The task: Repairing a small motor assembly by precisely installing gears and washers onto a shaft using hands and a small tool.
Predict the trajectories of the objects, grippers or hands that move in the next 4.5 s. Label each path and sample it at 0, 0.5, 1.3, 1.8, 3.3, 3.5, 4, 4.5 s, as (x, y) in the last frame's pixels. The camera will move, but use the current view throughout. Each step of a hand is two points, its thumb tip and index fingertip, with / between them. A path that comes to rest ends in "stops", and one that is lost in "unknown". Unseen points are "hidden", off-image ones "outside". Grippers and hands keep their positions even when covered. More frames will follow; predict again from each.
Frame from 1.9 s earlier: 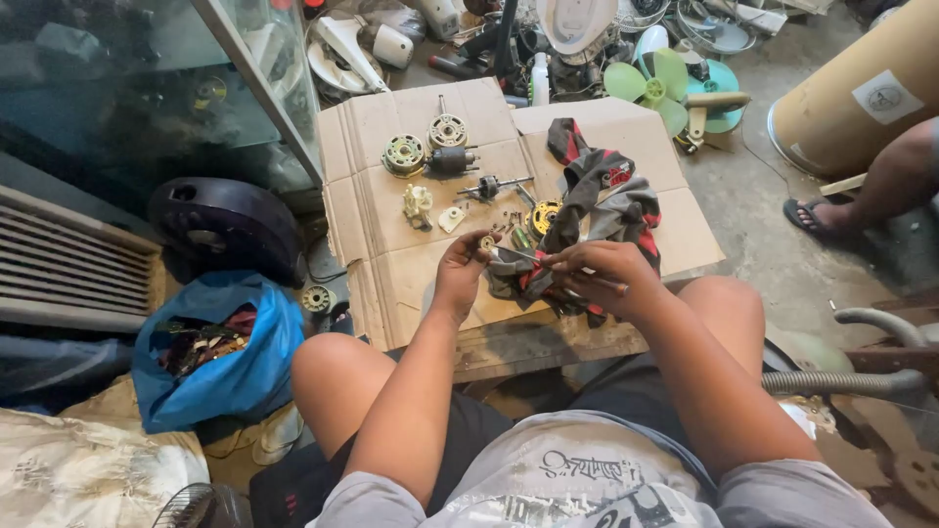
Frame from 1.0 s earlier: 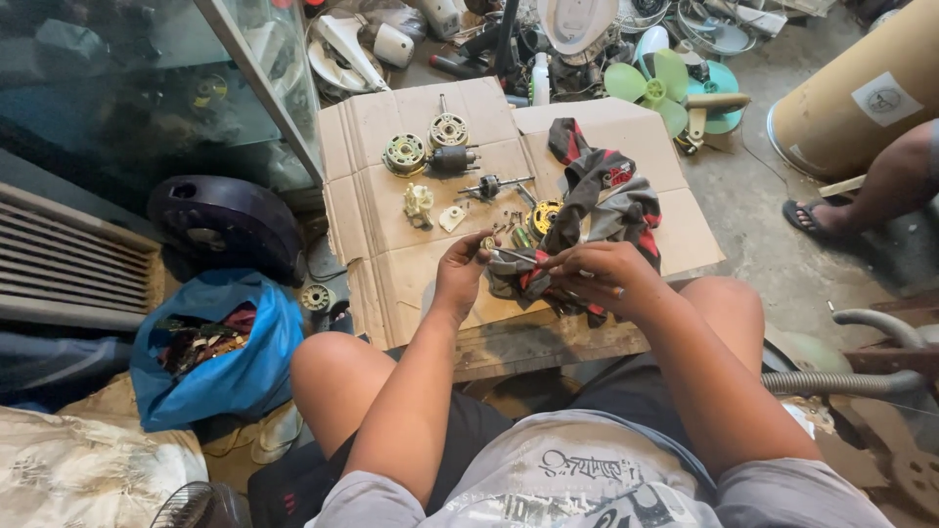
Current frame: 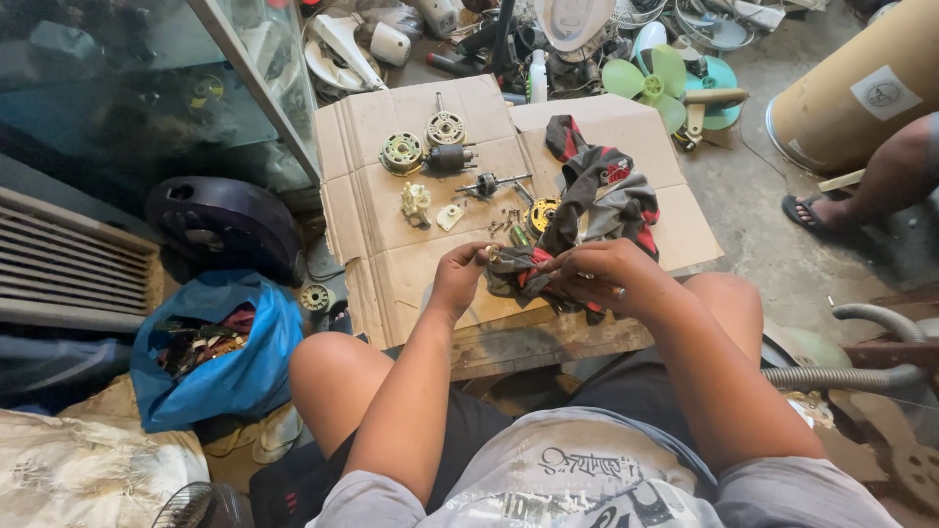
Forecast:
small cream plastic gear with shaft: (489, 252) (490, 252) (476, 243) (483, 244) (450, 247) (441, 244) (345, 247) (359, 244)
screwdriver with amber handle: (558, 271) (558, 265) (552, 269) (545, 268) (524, 287) (522, 287) (529, 288) (489, 315)
left hand: (490, 249)/(497, 245) (486, 248)/(497, 241) (464, 239)/(480, 232) (474, 241)/(488, 233) (472, 237)/(458, 239) (467, 232)/(449, 238) (355, 224)/(350, 235) (388, 231)/(365, 237)
right hand: (563, 284)/(562, 281) (564, 278)/(570, 276) (557, 282)/(565, 282) (540, 281)/(550, 277) (533, 313)/(527, 301) (532, 314)/(527, 302) (534, 301)/(527, 292) (511, 330)/(506, 324)

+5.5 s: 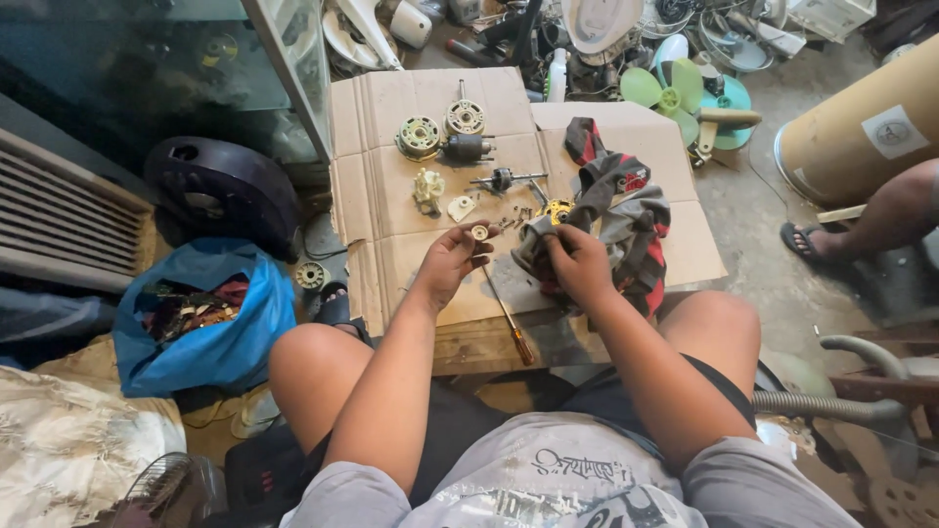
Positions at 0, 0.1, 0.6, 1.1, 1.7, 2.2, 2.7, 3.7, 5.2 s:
small cream plastic gear with shaft: (478, 233) (488, 241) (489, 251) (502, 262) (492, 249) (483, 237) (498, 245) (528, 260) (536, 264)
grey, black and red cloth: (613, 220) (612, 218) (616, 216) (619, 218) (612, 212) (610, 213) (608, 217) (724, 207) (728, 207)
left hand: (470, 231)/(482, 222) (481, 236)/(494, 230) (480, 238)/(498, 252) (529, 268)/(505, 253) (514, 264)/(488, 247) (490, 242)/(498, 230) (513, 266)/(506, 262) (539, 250)/(534, 264) (543, 267)/(537, 250)
right hand: (545, 241)/(543, 237) (548, 237)/(550, 229) (550, 263)/(527, 246) (527, 257)/(515, 249) (517, 270)/(525, 266) (539, 232)/(540, 231) (523, 260)/(523, 237) (614, 264)/(607, 247) (546, 269)/(546, 261)

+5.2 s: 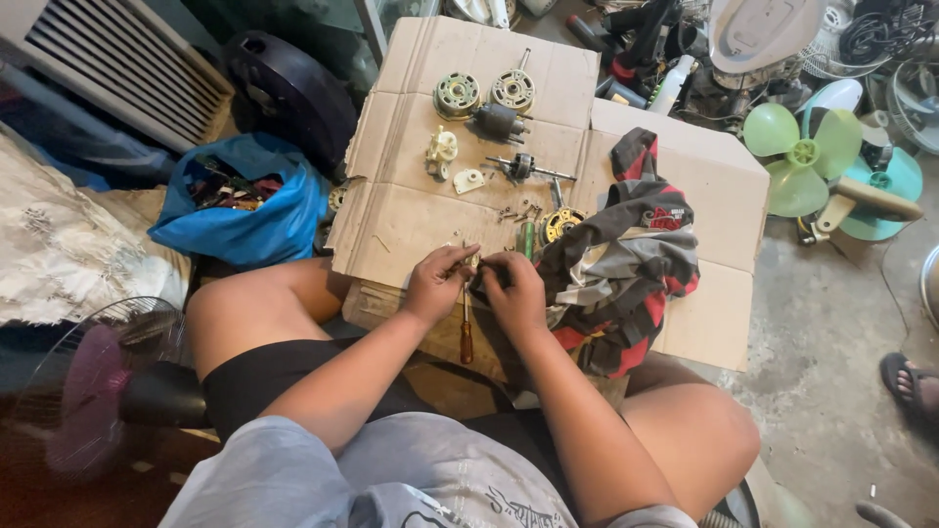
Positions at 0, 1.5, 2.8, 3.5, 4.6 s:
small cream plastic gear with shaft: (472, 261) (431, 267) hidden (466, 251) (445, 250)
screwdriver with amber handle: (467, 312) (467, 312) (547, 274) (552, 284) hidden
left hand: (480, 267)/(479, 247) (439, 260)/(443, 273) (489, 253)/(470, 260) (494, 248)/(476, 255) (493, 249)/(459, 253)
right hand: (486, 271)/(486, 262) (486, 276)/(496, 273) (562, 297)/(556, 281) (556, 294)/(547, 285) (484, 265)/(494, 238)

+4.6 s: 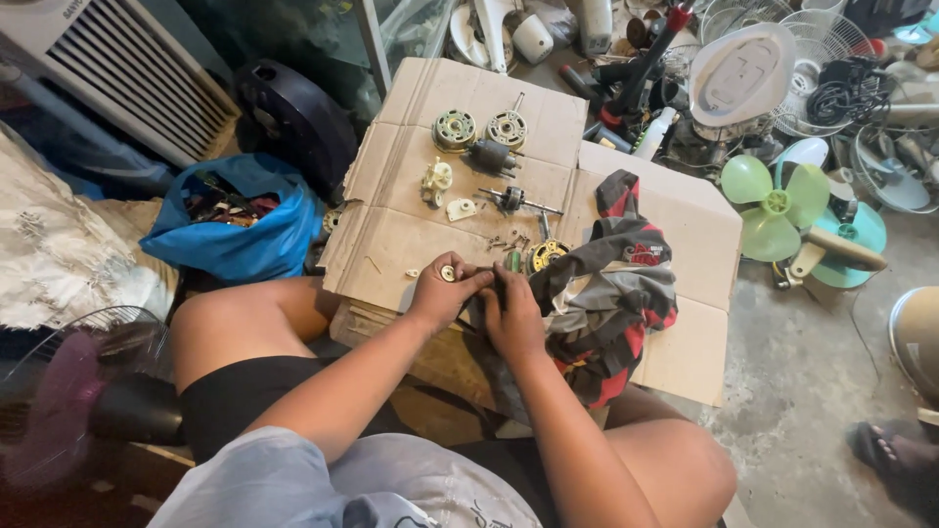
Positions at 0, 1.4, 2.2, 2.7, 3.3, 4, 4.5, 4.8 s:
small cream plastic gear with shaft: (448, 273) (474, 281) stops
left hand: (493, 276)/(460, 277) (470, 277)/(483, 273) (478, 283)/(481, 283) (476, 285)/(482, 283) (470, 277)/(477, 278) (477, 284)/(477, 279) (475, 288)/(476, 279) (467, 290)/(475, 276)
right hand: (483, 289)/(494, 264) (487, 296)/(485, 285) (487, 311)/(486, 303) (491, 310)/(488, 300) (484, 307)/(484, 298) stops

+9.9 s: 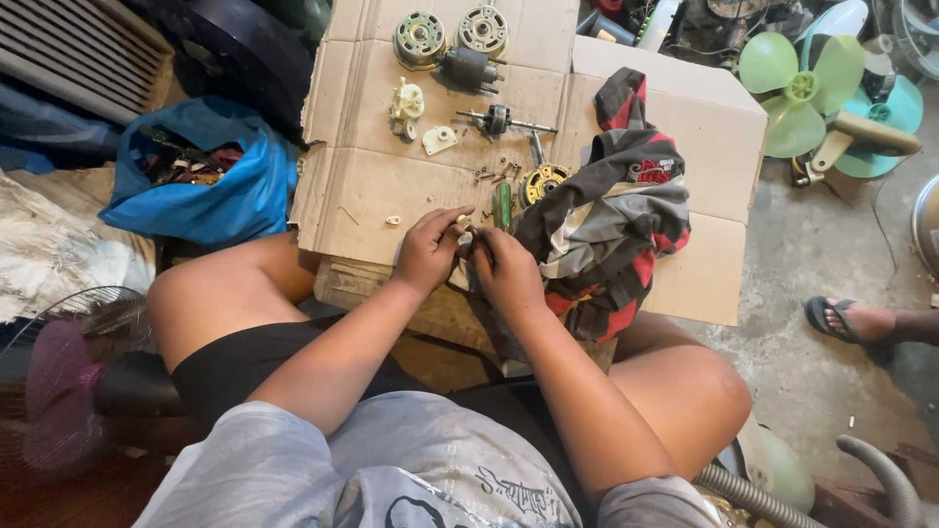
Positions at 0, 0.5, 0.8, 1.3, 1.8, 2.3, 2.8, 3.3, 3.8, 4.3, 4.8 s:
left hand: (463, 222)/(470, 208) (474, 232)/(478, 219) (476, 233)/(477, 221) (475, 234)/(475, 222) (477, 236)/(477, 222) (477, 236)/(477, 224) (474, 230)/(472, 216) (457, 221)/(468, 214) (468, 226)/(469, 213) (473, 231)/(474, 214) (479, 236)/(478, 220)
right hand: (475, 250)/(477, 240) (485, 245)/(483, 238) (484, 244)/(482, 238) (485, 245)/(482, 238) (484, 247)/(483, 241) (483, 250)/(482, 243) (482, 243)/(484, 239) (492, 237)/(496, 232) (482, 249)/(485, 241) stops

